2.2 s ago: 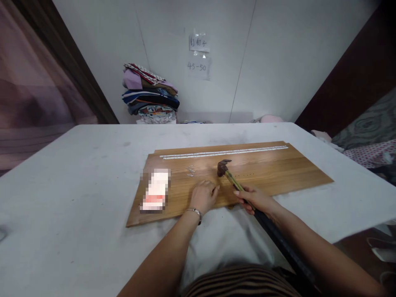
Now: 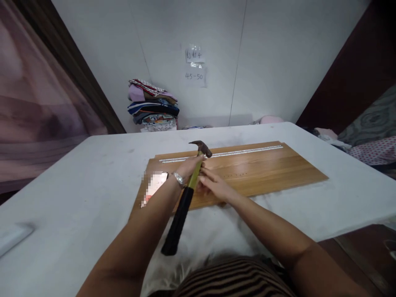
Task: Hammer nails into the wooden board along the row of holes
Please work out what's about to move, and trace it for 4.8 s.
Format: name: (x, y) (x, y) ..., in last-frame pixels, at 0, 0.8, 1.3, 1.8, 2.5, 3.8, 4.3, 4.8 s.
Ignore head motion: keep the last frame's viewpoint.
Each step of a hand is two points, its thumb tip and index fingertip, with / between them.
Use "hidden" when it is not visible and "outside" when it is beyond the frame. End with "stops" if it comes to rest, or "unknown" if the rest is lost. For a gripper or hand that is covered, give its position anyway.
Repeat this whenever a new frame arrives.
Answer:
claw hammer with black grip: (187, 193) (188, 206) (189, 215) stops
right hand: (199, 178)/(195, 175) (256, 164)/(256, 164) stops

